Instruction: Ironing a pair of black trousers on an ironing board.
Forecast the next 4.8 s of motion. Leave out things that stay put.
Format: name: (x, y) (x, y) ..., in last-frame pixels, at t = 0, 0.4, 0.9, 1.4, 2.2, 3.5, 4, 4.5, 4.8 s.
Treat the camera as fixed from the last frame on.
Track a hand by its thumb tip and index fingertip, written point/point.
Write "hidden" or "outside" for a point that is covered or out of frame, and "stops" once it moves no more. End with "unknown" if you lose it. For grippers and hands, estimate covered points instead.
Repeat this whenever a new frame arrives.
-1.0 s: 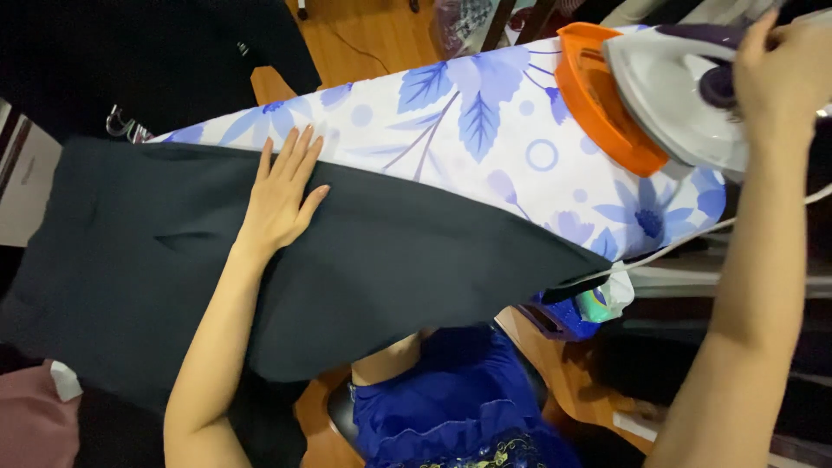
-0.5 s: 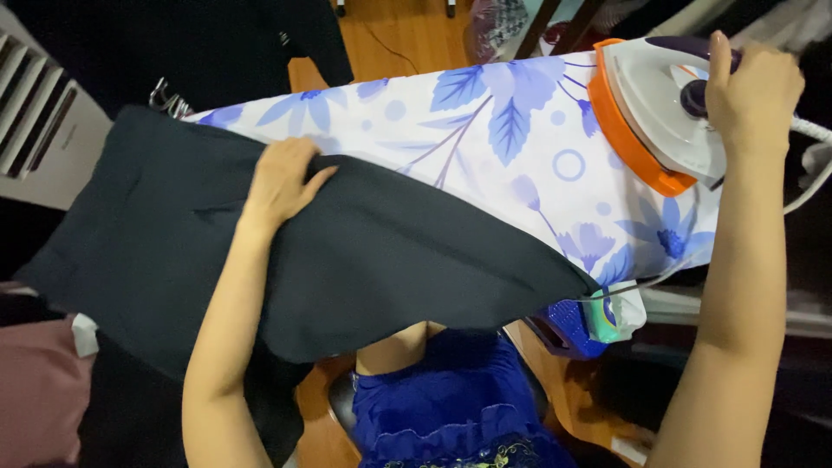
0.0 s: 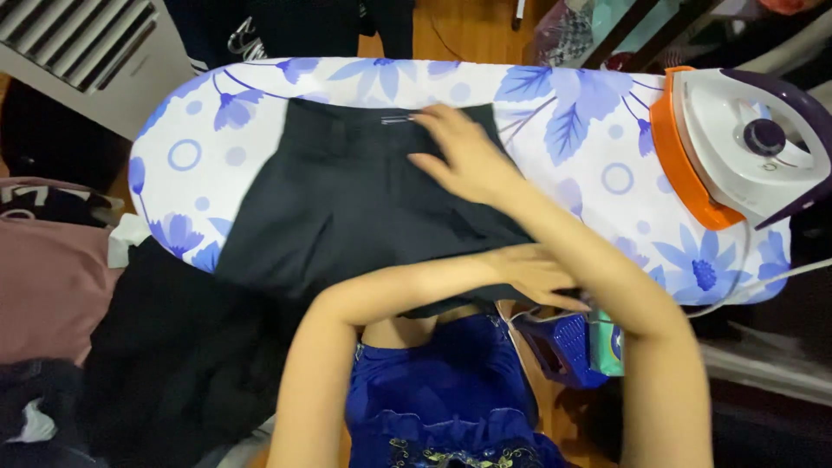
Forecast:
black trousers: (377, 208) (386, 225) (572, 289) (555, 262) (577, 281) (227, 360) (248, 77) (352, 192) (383, 216)
left hand: (577, 309)/(582, 292) (518, 346)/(522, 336) (404, 322)/(413, 304) (501, 394)/(495, 393) (565, 329)/(582, 314) unknown
right hand: (414, 158)/(414, 118) (319, 149)/(338, 137) (699, 278)/(717, 293) (546, 207)/(568, 163) (639, 344)/(619, 315) (372, 357)/(371, 357) (585, 49)/(580, 34) (621, 249)/(585, 208) (628, 278)/(614, 241)

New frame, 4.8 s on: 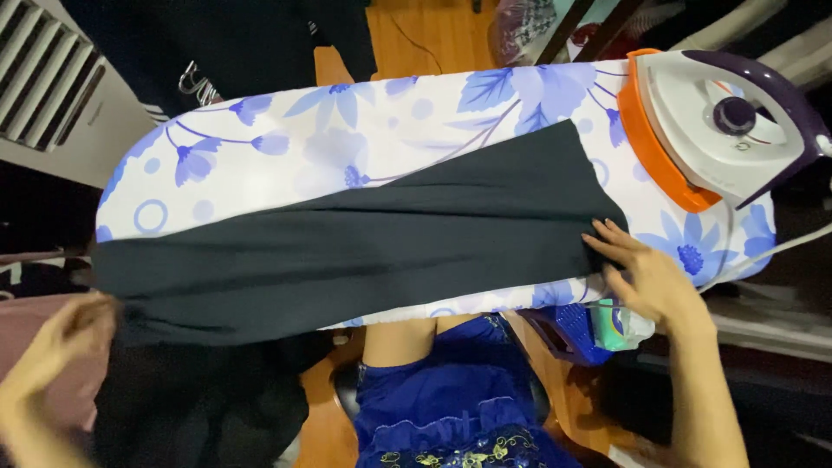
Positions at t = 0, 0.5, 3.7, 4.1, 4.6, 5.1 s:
black trousers: (358, 247) (380, 255) (432, 322) (373, 245) (368, 229) (387, 208)
left hand: (104, 331)/(101, 303) (209, 265)/(200, 241) (45, 345)/(54, 336) (77, 148)/(60, 166) (129, 138)/(111, 108) (309, 159)/(280, 110)
right hand: (610, 270)/(592, 235) (555, 172)/(552, 160) unknown

